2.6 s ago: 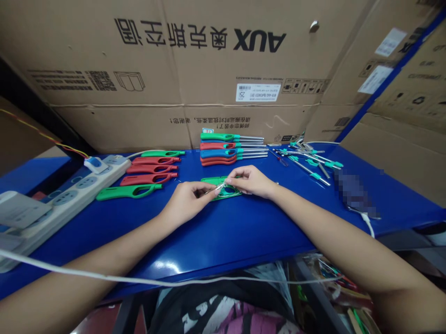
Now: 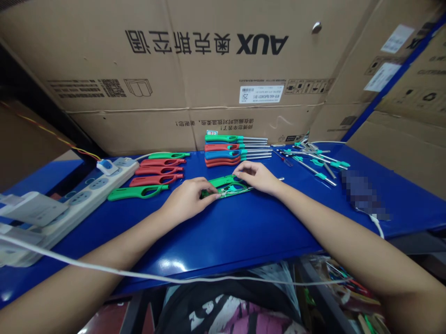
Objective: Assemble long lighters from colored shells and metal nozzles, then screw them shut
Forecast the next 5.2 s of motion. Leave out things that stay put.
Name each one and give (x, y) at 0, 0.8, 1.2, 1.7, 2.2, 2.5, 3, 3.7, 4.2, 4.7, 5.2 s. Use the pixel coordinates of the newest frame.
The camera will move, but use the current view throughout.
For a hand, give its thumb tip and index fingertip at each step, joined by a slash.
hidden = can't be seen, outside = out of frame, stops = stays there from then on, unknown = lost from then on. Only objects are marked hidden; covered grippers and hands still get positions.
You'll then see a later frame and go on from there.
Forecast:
green shell cover half: (222, 181) (222, 181) (222, 181) (222, 181) (222, 181) (222, 181) (222, 181) (222, 181) (223, 180) (229, 172) (226, 183)
left hand: (220, 196)/(218, 196) (217, 196)/(218, 199) (219, 197)/(219, 197) (219, 196)/(219, 196) (216, 196)/(219, 196) (220, 197)/(223, 192) (228, 206)/(236, 195) (226, 206)/(235, 196) (226, 205)/(234, 196) (223, 195)/(231, 179) (219, 191)/(224, 180)
right hand: (233, 175)/(234, 176) (226, 191)/(225, 179) (227, 191)/(225, 179) (227, 191)/(225, 180) (235, 184)/(234, 181) (239, 193)/(238, 191) (240, 192)/(237, 191) (246, 190)/(238, 189) (246, 180)/(238, 180) (241, 172)/(243, 173) (236, 185)/(232, 176)

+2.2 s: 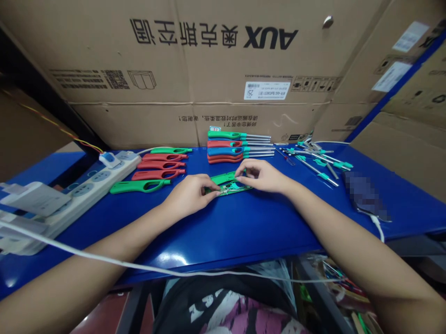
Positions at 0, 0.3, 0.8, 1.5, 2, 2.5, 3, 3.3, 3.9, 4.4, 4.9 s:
green shell cover half: (224, 177) (224, 177) (224, 177) (224, 177) (226, 176) (232, 168) (230, 179) (231, 185) (231, 187) (229, 180) (227, 181)
left hand: (217, 192)/(221, 192) (222, 193)/(225, 189) (229, 202)/(238, 192) (228, 202)/(236, 193) (227, 202)/(236, 193) (225, 191)/(234, 176) (221, 187)/(226, 177) (223, 193)/(227, 182) (223, 194)/(226, 186) (220, 187)/(220, 183) (224, 189)/(222, 178)
right hand: (237, 181)/(236, 178) (241, 190)/(239, 188) (242, 189)/(239, 188) (247, 188)/(239, 186) (248, 177)/(240, 177) (243, 170)/(246, 171) (238, 182)/(235, 173) (239, 190)/(235, 181) (238, 194)/(234, 184) (237, 185)/(234, 185) (238, 180)/(237, 183)

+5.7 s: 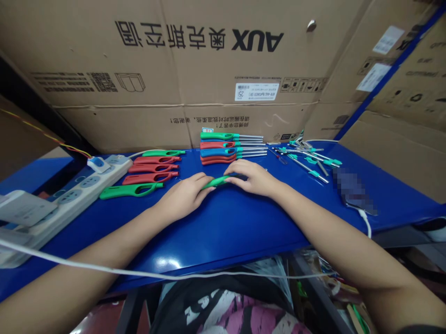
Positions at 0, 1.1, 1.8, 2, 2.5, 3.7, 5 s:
green lighter body with metal nozzle: (219, 182) (219, 179) (216, 181) (217, 182) (226, 186) (235, 195) (238, 197)
green shell cover half: (218, 181) (218, 178) (215, 179) (216, 180) (226, 185) (234, 194) (237, 195)
red-handled screwdriver: (278, 156) (278, 156) (278, 156) (278, 156) (278, 156) (247, 138) (234, 146)
left hand: (214, 188)/(216, 183) (209, 186)/(212, 181) (210, 187)/(210, 186) (210, 187)/(211, 186) (215, 193)/(223, 184) (224, 208)/(225, 196) (227, 206)/(227, 195)
right hand: (227, 181)/(224, 177) (233, 179)/(232, 177) (234, 181)/(233, 181) (234, 182)/(234, 183) (238, 178)/(239, 173) (235, 134)/(235, 142) (242, 127)/(233, 143)

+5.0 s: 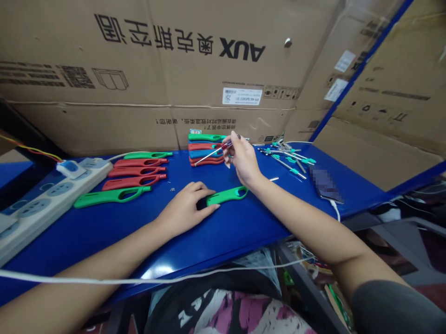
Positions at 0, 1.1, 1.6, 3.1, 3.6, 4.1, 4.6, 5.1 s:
green lighter body with metal nozzle: (229, 196) (226, 194) (227, 193) (220, 195) (218, 197) (224, 196) (221, 197) (217, 197)
green shell cover half: (228, 194) (226, 192) (226, 191) (219, 194) (217, 196) (224, 194) (220, 196) (216, 197)
red-handled screwdriver: (224, 147) (226, 162) (224, 168) (217, 169) (213, 173) (211, 173) (213, 173) (210, 176)
left hand: (219, 205)/(218, 195) (212, 187)/(210, 188) (217, 198)/(215, 201) (214, 201)/(215, 185) (213, 202)/(214, 191) (214, 203)/(215, 195) stops
right hand: (232, 129)/(223, 144) (230, 142)/(227, 156) (225, 153)/(224, 166) (212, 172)/(206, 154) (210, 175)/(200, 159) (198, 177)/(196, 166) (203, 176)/(200, 167) (206, 176)/(194, 166)

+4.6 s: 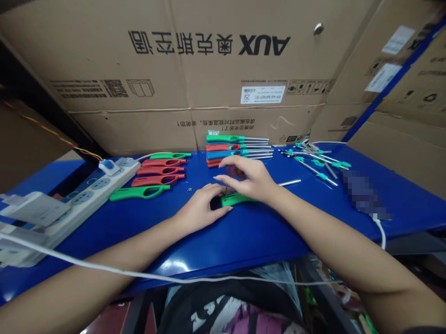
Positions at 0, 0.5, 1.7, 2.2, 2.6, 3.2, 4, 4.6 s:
right hand: (218, 178)/(216, 168) (221, 178)/(209, 168) (223, 176)/(211, 169) (225, 173)/(209, 166) (224, 174)/(208, 166) (221, 174)/(215, 165) (219, 175)/(215, 167) (224, 171)/(211, 164)

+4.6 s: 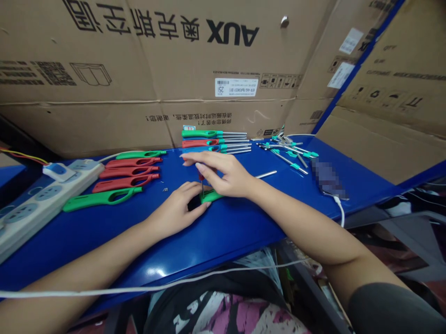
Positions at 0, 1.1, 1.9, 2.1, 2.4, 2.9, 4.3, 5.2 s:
green lighter body with metal nozzle: (215, 197) (220, 194) (218, 195) (215, 196) (219, 195) (215, 197) (224, 191) (208, 175)
green shell cover half: (214, 196) (219, 194) (218, 194) (214, 195) (218, 194) (214, 196) (223, 190) (208, 173)
red-handled screwdriver: (201, 174) (204, 170) (204, 170) (202, 173) (206, 169) (202, 174) (213, 153) (260, 147)
left hand: (210, 202)/(213, 194) (210, 202)/(213, 195) (210, 202)/(213, 194) (210, 201)/(213, 194) (211, 202)/(213, 194) (210, 202)/(213, 195) (211, 203)/(212, 190) (191, 177)/(197, 164)
right hand: (198, 168)/(183, 162) (193, 172)/(188, 164) (194, 171)/(189, 164) (197, 168)/(184, 161) (195, 169)/(190, 164) (199, 166)/(184, 160) (212, 146)/(206, 137) (267, 160)/(259, 158)

